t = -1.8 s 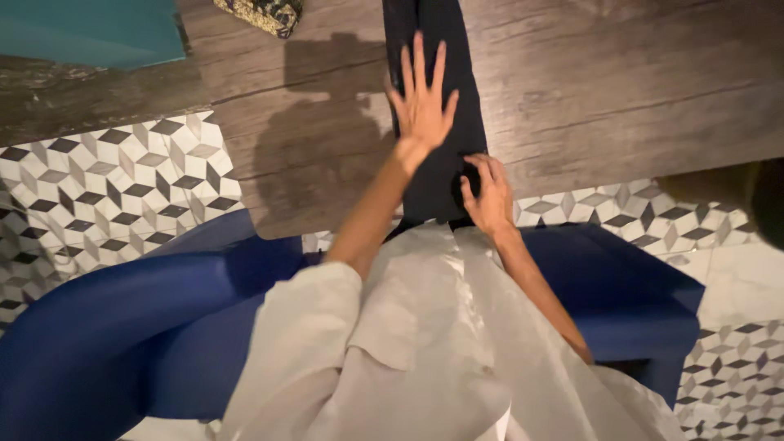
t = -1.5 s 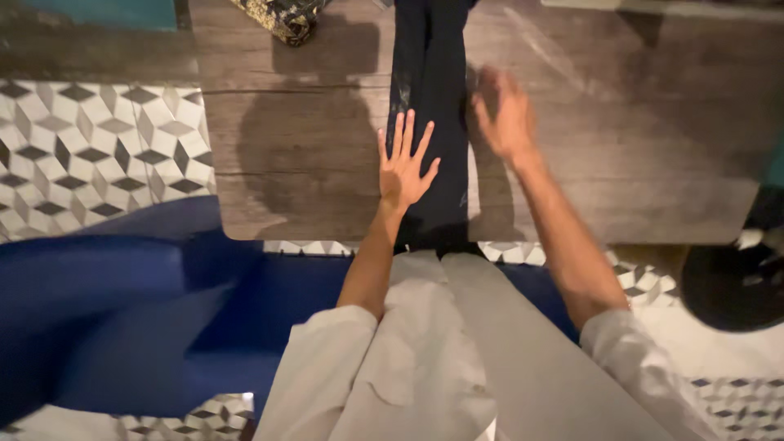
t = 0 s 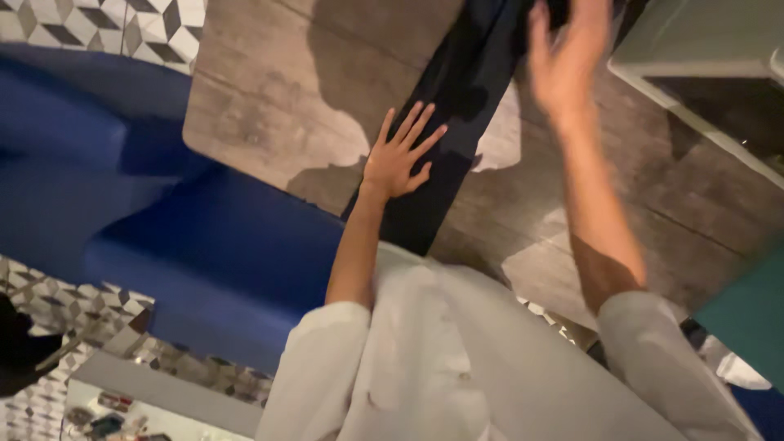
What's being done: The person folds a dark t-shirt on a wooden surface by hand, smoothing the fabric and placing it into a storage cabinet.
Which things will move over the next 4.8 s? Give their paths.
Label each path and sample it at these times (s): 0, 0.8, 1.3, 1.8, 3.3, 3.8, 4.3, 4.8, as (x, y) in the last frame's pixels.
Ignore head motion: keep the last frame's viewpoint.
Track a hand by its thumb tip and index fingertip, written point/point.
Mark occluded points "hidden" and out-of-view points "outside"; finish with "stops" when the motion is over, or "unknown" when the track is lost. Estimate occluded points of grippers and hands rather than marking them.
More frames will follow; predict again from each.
dark t-shirt: (451, 116) (430, 153) (429, 164) (422, 173) (433, 148) (444, 148) (444, 146) (447, 129)
left hand: (429, 164)/(445, 124) (350, 205)/(320, 187) (363, 206)/(353, 184) (343, 234)/(341, 228) (407, 198)/(396, 158) (393, 225)/(404, 198) (413, 104)/(406, 76) (436, 66)/(429, 52)

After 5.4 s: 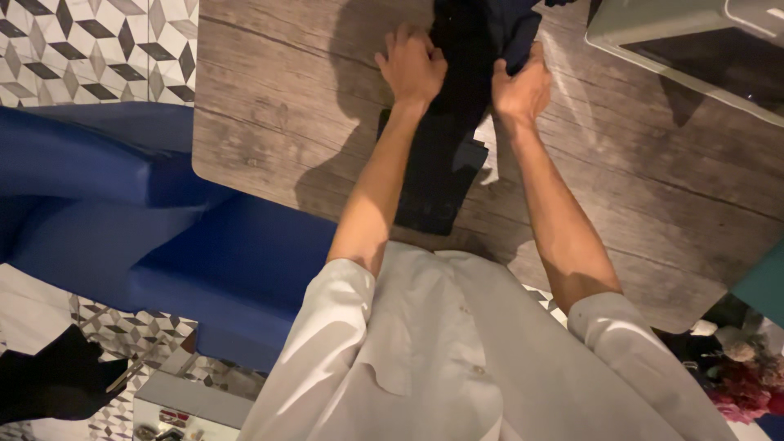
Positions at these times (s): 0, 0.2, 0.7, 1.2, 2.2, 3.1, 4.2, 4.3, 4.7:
dark t-shirt: (453, 116) (459, 119) (450, 116) (456, 127) (448, 130) (440, 164) (442, 167) (442, 173) (437, 167)
left hand: (438, 53)/(432, 48) (462, 41)/(447, 19) (426, 24)/(413, 20) (469, 74)/(469, 22) (437, 72)/(437, 45) (425, 175)/(422, 143) (416, 157)/(410, 127) (407, 173)/(403, 145) (395, 221)/(404, 196)
right hand: (500, 62)/(521, 53) (499, 61)/(520, 50) (501, 58)/(514, 56) (474, 73)/(506, 33) (491, 93)/(497, 72) (442, 188)/(457, 153) (456, 179)/(466, 158) (461, 189)/(470, 166) (472, 229)/(457, 200)

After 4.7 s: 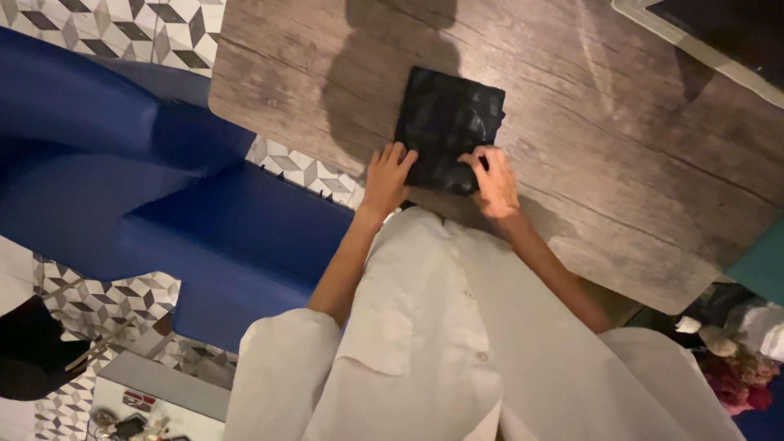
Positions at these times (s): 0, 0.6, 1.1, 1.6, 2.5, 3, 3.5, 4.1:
dark t-shirt: (448, 127) (455, 140) (456, 140) (462, 142) (471, 112) (468, 119) (466, 116) (457, 88)
left hand: (404, 183)/(416, 154) (429, 120)/(411, 113) (416, 128)/(413, 128) (438, 125)/(426, 78) (435, 124)/(417, 108) (441, 89)/(423, 79) (436, 68)/(422, 73) (454, 114)/(457, 76)
right hand: (478, 191)/(466, 158) (486, 134)/(497, 133) (495, 143)/(498, 143) (456, 160)/(499, 140) (491, 119)/(515, 109) (491, 112)/(500, 113) (511, 80)/(509, 85) (454, 118)/(475, 79)

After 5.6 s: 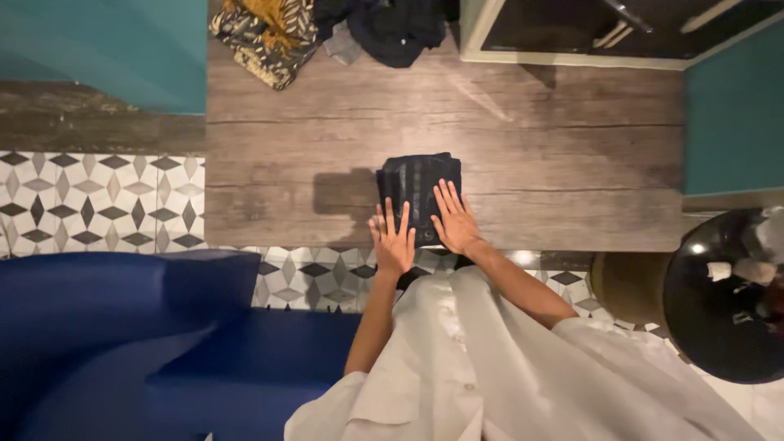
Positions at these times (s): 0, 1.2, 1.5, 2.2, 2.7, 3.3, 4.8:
dark t-shirt: (419, 196) (627, 181) (726, 187) (726, 187) (726, 187) (726, 187) (608, 180)
tinted cabinet door: (594, 12) (594, 12) (594, 12) outside (625, 17) (491, 19) outside
left hand: (414, 229)/(406, 203) (545, 215)/(551, 182) (569, 168)/(560, 140) (756, 81)/(768, 26) (610, 129)/(592, 103) (471, 127)/(443, 125) (565, 191)/(555, 163)
right hand: (433, 217)/(438, 186) (565, 205)/(579, 176) (624, 149)/(647, 118) outside outside (722, 173)/(766, 167) (592, 196)/(603, 178)

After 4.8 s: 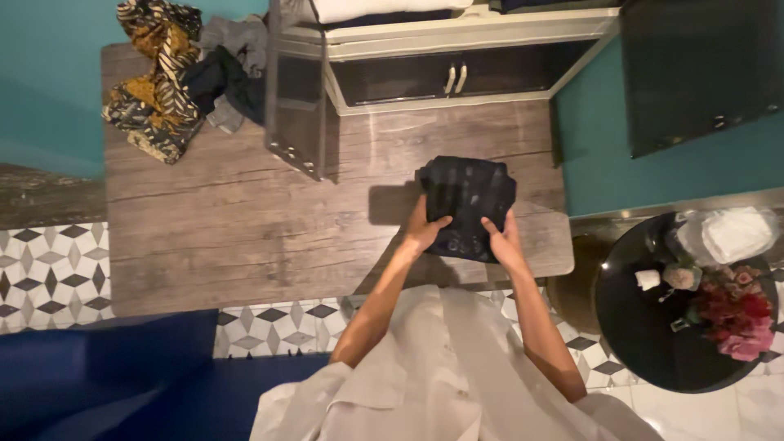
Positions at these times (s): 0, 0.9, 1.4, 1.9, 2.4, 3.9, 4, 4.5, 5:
dark t-shirt: (466, 206) (461, 84) outside outside outside hidden hidden hidden hidden
tinted cabinet door: (296, 88) (296, 88) (296, 88) (296, 88) (296, 88) outside outside outside outside
tinted cabinet door: (703, 74) (703, 74) (703, 74) (703, 74) (703, 74) outside outside outside outside
left hand: (450, 219)/(439, 194) (436, 124)/(429, 88) outside outside outside outside outside outside (416, 35)/outside
right hand: (483, 219)/(494, 200) (499, 138)/(521, 85) outside unknown

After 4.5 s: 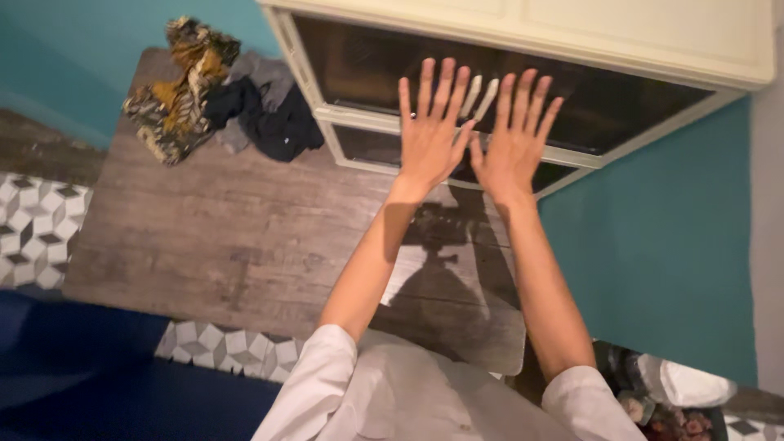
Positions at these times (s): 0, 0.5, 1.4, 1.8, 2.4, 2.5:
tinted cabinet door: (594, 108) (555, 109) (555, 109) (555, 109) hidden hidden
left hand: (473, 121)/(463, 71) (410, 153)/(427, 95) (277, 295)/(273, 267) (260, 297)/(258, 272) (248, 266)/(251, 250) (242, 251)/(244, 233)
right hand: (471, 133)/(513, 76) (443, 167)/(479, 109) (317, 281)/(346, 254) (307, 281)/(333, 257) (267, 248)/(291, 225) (264, 244)/(292, 224)

